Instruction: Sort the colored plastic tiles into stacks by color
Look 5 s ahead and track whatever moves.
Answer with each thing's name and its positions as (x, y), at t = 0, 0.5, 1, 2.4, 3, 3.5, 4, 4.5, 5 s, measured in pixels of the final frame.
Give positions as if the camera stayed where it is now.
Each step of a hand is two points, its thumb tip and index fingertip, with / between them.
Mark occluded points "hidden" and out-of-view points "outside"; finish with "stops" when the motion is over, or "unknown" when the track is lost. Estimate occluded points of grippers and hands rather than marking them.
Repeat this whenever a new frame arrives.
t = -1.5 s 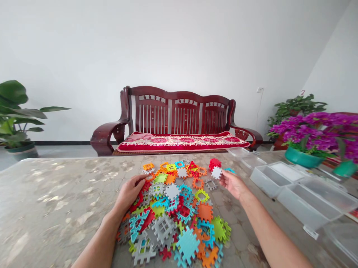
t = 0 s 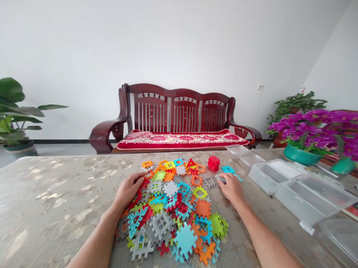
solid gray tile: (206, 200) (206, 200) (207, 200) (220, 190) (225, 175) (220, 177) stops
right hand: (220, 180)/(218, 176) (209, 189)/(202, 187) (213, 211)/(205, 194) (222, 195)/(217, 179) (224, 177)/(223, 170) (221, 181)/(221, 170) (219, 180)/(224, 169) (222, 180)/(223, 171) (205, 186)/(201, 181)

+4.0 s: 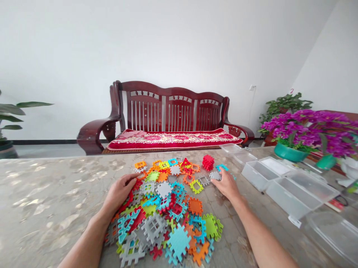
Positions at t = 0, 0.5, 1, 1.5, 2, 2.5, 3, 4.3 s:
solid gray tile: (164, 189) (164, 189) (164, 189) (164, 189) (202, 174) (216, 175) stops
gray window tile: (148, 188) (148, 188) (148, 188) (148, 188) (148, 188) (148, 188) (148, 188) (188, 178)
right hand: (213, 179)/(218, 168) (216, 179)/(217, 170) (200, 186)/(196, 180) (162, 198)/(165, 181) (201, 178)/(201, 169) (216, 178)/(219, 170) (183, 183)/(179, 175) (190, 179)/(192, 184)

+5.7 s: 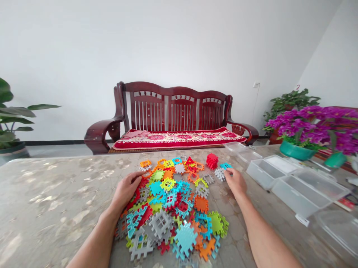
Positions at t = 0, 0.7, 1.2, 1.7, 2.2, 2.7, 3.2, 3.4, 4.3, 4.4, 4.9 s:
solid gray tile: (180, 168) (180, 168) (180, 169) (183, 169) (224, 170) (223, 172) stops
right hand: (225, 170)/(225, 170) (219, 174)/(222, 166) (187, 174)/(179, 163) (187, 174)/(183, 164) (224, 173)/(225, 167) (222, 174)/(225, 168) (208, 180)/(205, 174) (200, 191)/(195, 183) (214, 179)/(214, 168) (216, 178)/(215, 168) (210, 182)/(208, 172)

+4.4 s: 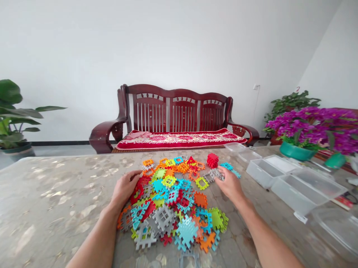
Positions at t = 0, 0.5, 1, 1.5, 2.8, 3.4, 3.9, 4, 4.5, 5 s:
gray window tile: (209, 178) (208, 177) (212, 176) (225, 169) (222, 171) stops
gray window tile: (163, 217) (163, 217) (163, 217) (163, 217) hidden (189, 178) (196, 188) stops
gray arched window tile: (145, 235) (145, 235) (145, 235) (145, 235) (145, 235) (198, 191) (213, 192) stops
gray tile: (156, 226) (156, 226) (156, 226) (156, 226) hidden (200, 195) (217, 198) stops
gray window tile: hidden hidden hidden hidden hidden (197, 186) (211, 185) stops
right hand: (216, 177)/(215, 167) (211, 181)/(209, 171) (215, 179)/(212, 171) (227, 173)/(226, 165) (152, 254)/(149, 213) (191, 182)/(188, 181) (207, 179)/(206, 173) (202, 187)/(199, 179) (171, 230)/(165, 217) (168, 210)/(168, 216)

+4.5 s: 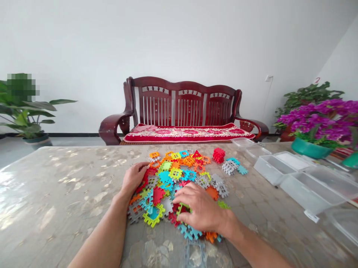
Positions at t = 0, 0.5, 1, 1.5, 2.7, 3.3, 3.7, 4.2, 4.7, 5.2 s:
solid gray tile: (167, 205) (168, 201) (165, 205) (221, 177) (226, 180) (217, 178) (221, 176) (229, 168) (228, 167) (230, 165)
right hand: (177, 220)/(172, 207) (174, 200)/(175, 206) (166, 212)/(167, 209) (222, 173)/(217, 166) (229, 188)/(222, 172) (218, 183)/(215, 168) (220, 181)/(220, 168) (227, 174)/(228, 164) (230, 162)/(232, 156) (223, 182)/(220, 173)

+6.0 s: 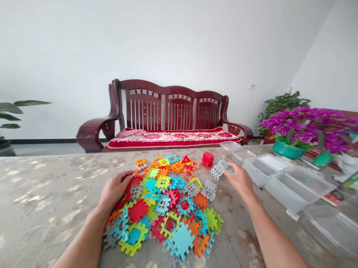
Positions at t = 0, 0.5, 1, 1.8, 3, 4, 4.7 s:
gray arched window tile: (209, 191) (209, 191) (211, 186) (222, 166) (219, 169) hidden hidden
gray tile: hidden hidden (208, 195) (208, 195) (213, 189) (223, 165) (219, 168)
right hand: (224, 170)/(225, 164) (222, 170)/(222, 166) (215, 191)/(210, 179) (222, 169)/(224, 159) (216, 195)/(213, 180) (226, 169)/(226, 155) (199, 191)/(195, 178)

